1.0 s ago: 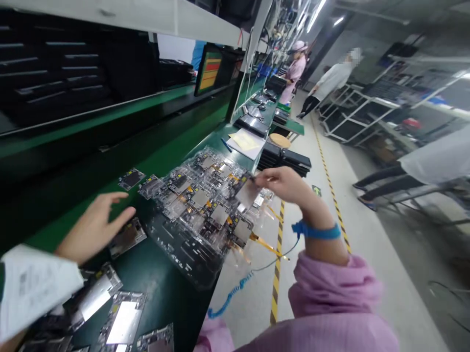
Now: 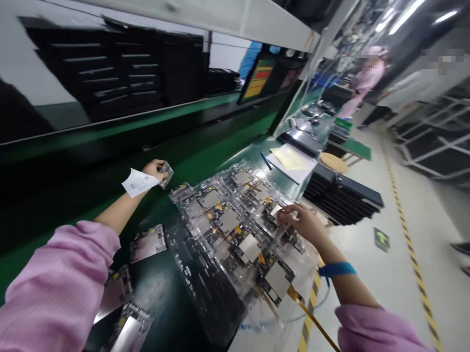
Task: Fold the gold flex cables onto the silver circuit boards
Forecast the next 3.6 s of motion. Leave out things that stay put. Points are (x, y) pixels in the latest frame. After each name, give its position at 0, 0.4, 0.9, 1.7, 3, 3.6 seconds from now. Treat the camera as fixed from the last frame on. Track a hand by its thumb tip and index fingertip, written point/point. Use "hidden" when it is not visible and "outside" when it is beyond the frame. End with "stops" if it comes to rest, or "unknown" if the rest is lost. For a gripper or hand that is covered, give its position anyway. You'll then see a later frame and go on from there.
silver circuit board with gold flex cable: (275, 212) (236, 199) stops
silver circuit board: (164, 174) (50, 286) outside hidden outside outside
left hand: (169, 167)/(164, 163) (9, 301)/(23, 268) unknown
right hand: (282, 213)/(284, 212) (234, 295)/(228, 284) unknown

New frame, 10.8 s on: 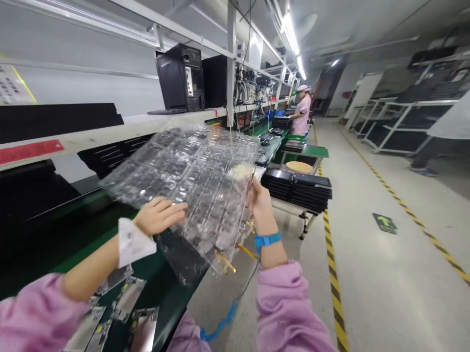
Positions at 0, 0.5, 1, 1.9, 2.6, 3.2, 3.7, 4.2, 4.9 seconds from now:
silver circuit board: (245, 210) (255, 187) (260, 176) (242, 229) (218, 217) (255, 180) (255, 177) (287, 202) (188, 194)
clear plastic tray: (187, 186) (193, 190) (195, 213) (190, 214) (167, 198) (166, 216) (165, 232) (201, 215) (198, 221)
clear plastic tray: hidden hidden (231, 170) (207, 161) (207, 161) (230, 168) (233, 172) (236, 174) (236, 174)
gold flex cable: hidden hidden hidden (249, 249) hidden hidden hidden hidden (203, 209)
left hand: (180, 221)/(182, 218) (180, 196)/(185, 200) (184, 237)/(189, 241) (180, 241)/(180, 246) (150, 211)/(136, 225) unknown

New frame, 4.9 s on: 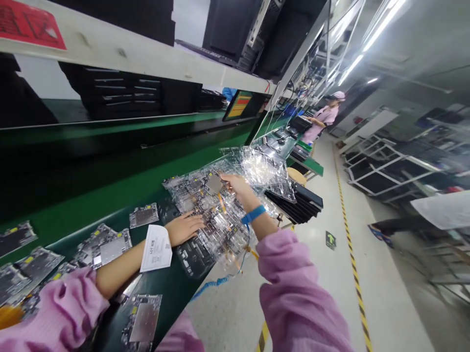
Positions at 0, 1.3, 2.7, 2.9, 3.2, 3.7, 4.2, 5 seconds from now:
silver circuit board: (214, 183) (188, 189) stops
silver circuit board: hidden (54, 219) hidden (26, 204) outside outside outside outside
clear plastic tray: (213, 213) (218, 198) stops
gold flex cable: (222, 202) hidden (204, 182) stops
left hand: (196, 232)/(204, 228) (187, 211)/(177, 200) unknown
right hand: (220, 173)/(221, 182) (186, 180)/(185, 182) (161, 302)/(147, 304) (118, 297)/(108, 301) (31, 309)/(32, 311) outside outside outside

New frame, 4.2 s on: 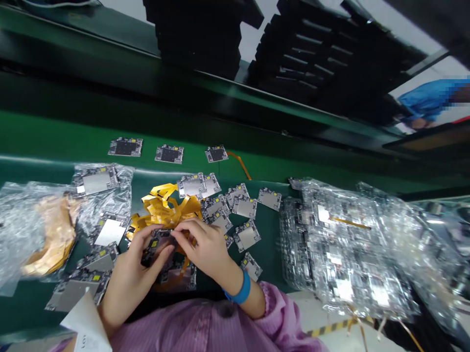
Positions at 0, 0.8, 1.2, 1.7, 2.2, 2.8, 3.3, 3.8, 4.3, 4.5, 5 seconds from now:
silver circuit board: (163, 249) (106, 234) (115, 235) (145, 241) (117, 248) (158, 250) (176, 251) (179, 248) stops
gold flex cable: hidden hidden hidden hidden hidden (200, 204) (218, 226) (215, 229) stops
left hand: (168, 247)/(159, 227) (117, 223)/(95, 207) (125, 225)/(104, 209) (158, 235)/(144, 216) (134, 240)/(116, 224) (170, 242)/(155, 228) (189, 241)/(178, 230) (191, 238)/(186, 233) stops
right hand: (174, 232)/(178, 233) (182, 214)/(180, 215) (171, 205)/(178, 203) (178, 197)/(174, 195) (165, 214)/(168, 211) (207, 209)/(204, 214) (203, 230)/(201, 230) (200, 230)/(196, 232) (198, 229)/(194, 230) (199, 230)/(195, 230) (201, 228)/(198, 231)

